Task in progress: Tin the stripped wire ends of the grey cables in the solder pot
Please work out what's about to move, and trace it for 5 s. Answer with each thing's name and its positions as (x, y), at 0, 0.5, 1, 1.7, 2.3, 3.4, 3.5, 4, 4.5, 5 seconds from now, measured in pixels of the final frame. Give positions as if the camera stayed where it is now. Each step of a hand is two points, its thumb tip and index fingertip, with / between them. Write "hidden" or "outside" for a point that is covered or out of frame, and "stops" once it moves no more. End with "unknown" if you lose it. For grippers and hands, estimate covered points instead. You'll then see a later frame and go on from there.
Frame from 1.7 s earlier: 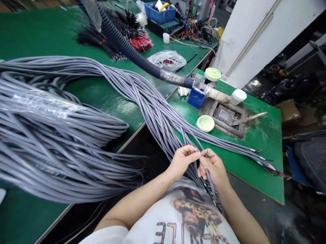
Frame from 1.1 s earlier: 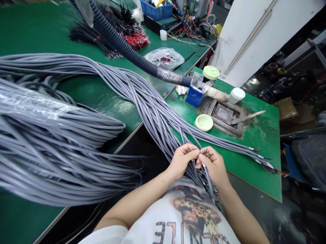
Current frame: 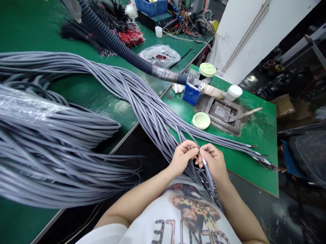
grey cable with stripped wire ends: (208, 174) (212, 173) (227, 166) (243, 138) (241, 135) (207, 173) (208, 173) (210, 173) (223, 186) (212, 201)
left hand: (198, 148)/(196, 149) (204, 148)/(200, 149) (209, 151)/(209, 148) (207, 152)/(209, 149) (207, 153)/(210, 150) (207, 149)/(209, 159) (206, 150)/(210, 161) (206, 159)/(207, 157) (221, 165)/(216, 165) (218, 156)/(219, 145)
right hand: (200, 150)/(200, 154) (202, 149)/(203, 153) (213, 139)/(212, 142) (228, 116)/(228, 117) (226, 114)/(224, 115) (214, 157)/(213, 157) (206, 164)/(209, 167) (207, 163)/(206, 174) (223, 174)/(218, 183) (213, 200)/(210, 206)

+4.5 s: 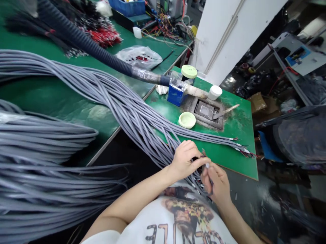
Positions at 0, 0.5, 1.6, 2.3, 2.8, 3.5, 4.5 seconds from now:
grey cable with stripped wire ends: (210, 178) (203, 195) (229, 170) (209, 175) (207, 174) (209, 173) (209, 158)
left hand: (208, 159)/(203, 160) (205, 152)/(206, 141) (212, 165)/(213, 156) (204, 152)/(200, 153) (201, 152)/(199, 152) (201, 157)/(202, 155) (195, 143)/(193, 144)
right hand: (210, 167)/(206, 176) (204, 194)/(202, 200) (240, 157)/(238, 147) (204, 165)/(204, 148) (200, 164)/(202, 147) (202, 157)/(197, 149) (199, 138)/(197, 141)

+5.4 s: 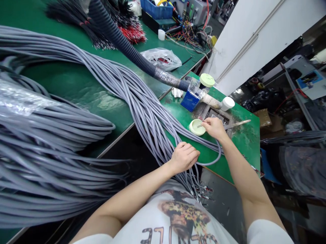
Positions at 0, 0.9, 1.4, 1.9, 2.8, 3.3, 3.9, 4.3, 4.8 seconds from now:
grey cable with stripped wire ends: (219, 153) (228, 142) (229, 147) (221, 152) (229, 142) (228, 142) (226, 171) (215, 170) (213, 168)
left hand: (198, 156)/(200, 155) (196, 156)/(202, 151) (195, 156)/(203, 151) (195, 156)/(203, 152) (197, 156)/(202, 151) (196, 155)/(202, 151) (203, 152)/(204, 147) (204, 146)/(203, 145) (206, 157)/(208, 154)
right hand: (203, 123)/(204, 128) (220, 120)/(221, 124) (214, 120)/(216, 125) (200, 124)/(202, 129) (221, 120)/(221, 124) (219, 121)/(221, 125) (214, 137)/(215, 146) (207, 145)/(206, 152) (212, 154)/(210, 144)

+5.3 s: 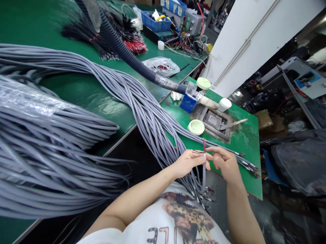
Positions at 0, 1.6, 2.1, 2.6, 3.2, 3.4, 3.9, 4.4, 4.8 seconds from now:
grey cable with stripped wire ends: (204, 173) (187, 169) (189, 166) (194, 161) (224, 133) (222, 131) (218, 131) (230, 127) (227, 125)
left hand: (208, 158)/(213, 162) (187, 149)/(193, 150) (189, 147)/(194, 148) (191, 140)/(196, 144) (189, 142)/(193, 138) (189, 143)/(193, 137) (189, 143)/(193, 138) (188, 143)/(190, 136) (188, 143)/(191, 136)

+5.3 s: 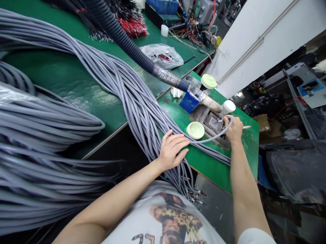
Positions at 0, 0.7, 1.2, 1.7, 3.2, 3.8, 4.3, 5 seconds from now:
grey cable with stripped wire ends: (227, 129) (206, 176) (201, 186) (197, 191) (221, 165) (205, 183) (208, 182) (203, 179)
left hand: (186, 150)/(189, 144) (197, 165)/(204, 164) (197, 170)/(203, 176) (193, 173)/(197, 174) (210, 165)/(210, 164) (204, 172)/(200, 173) (204, 167)/(200, 166) (203, 163)/(200, 159)
right hand: (225, 118)/(223, 118) (206, 181)/(200, 179) (202, 190)/(195, 188) (199, 194)/(190, 192) (240, 177)/(234, 166) (201, 184)/(194, 174) (204, 177)/(198, 172) (199, 176)/(193, 171)

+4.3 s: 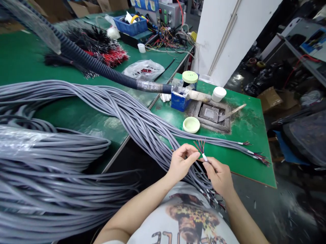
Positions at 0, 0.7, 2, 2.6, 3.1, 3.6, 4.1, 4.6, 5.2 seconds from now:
grey cable with stripped wire ends: (209, 166) (205, 165) (205, 164) (206, 164) (204, 165) (211, 177) (209, 175) (207, 172) (218, 143)
left hand: (200, 154)/(198, 154) (199, 150)/(197, 147) (195, 148)/(194, 151) (197, 149)/(198, 148) (198, 149)/(196, 150) (199, 160)/(200, 159) (195, 148)/(193, 150) (188, 144)/(189, 147) (192, 148)/(193, 147)
right hand: (205, 163)/(200, 160) (200, 163)/(196, 161) (201, 162)/(195, 161) (202, 162)/(196, 161) (200, 163)/(195, 162) (201, 155)/(198, 163) (199, 151)/(199, 155) (196, 149)/(199, 155) (195, 121)/(199, 125)

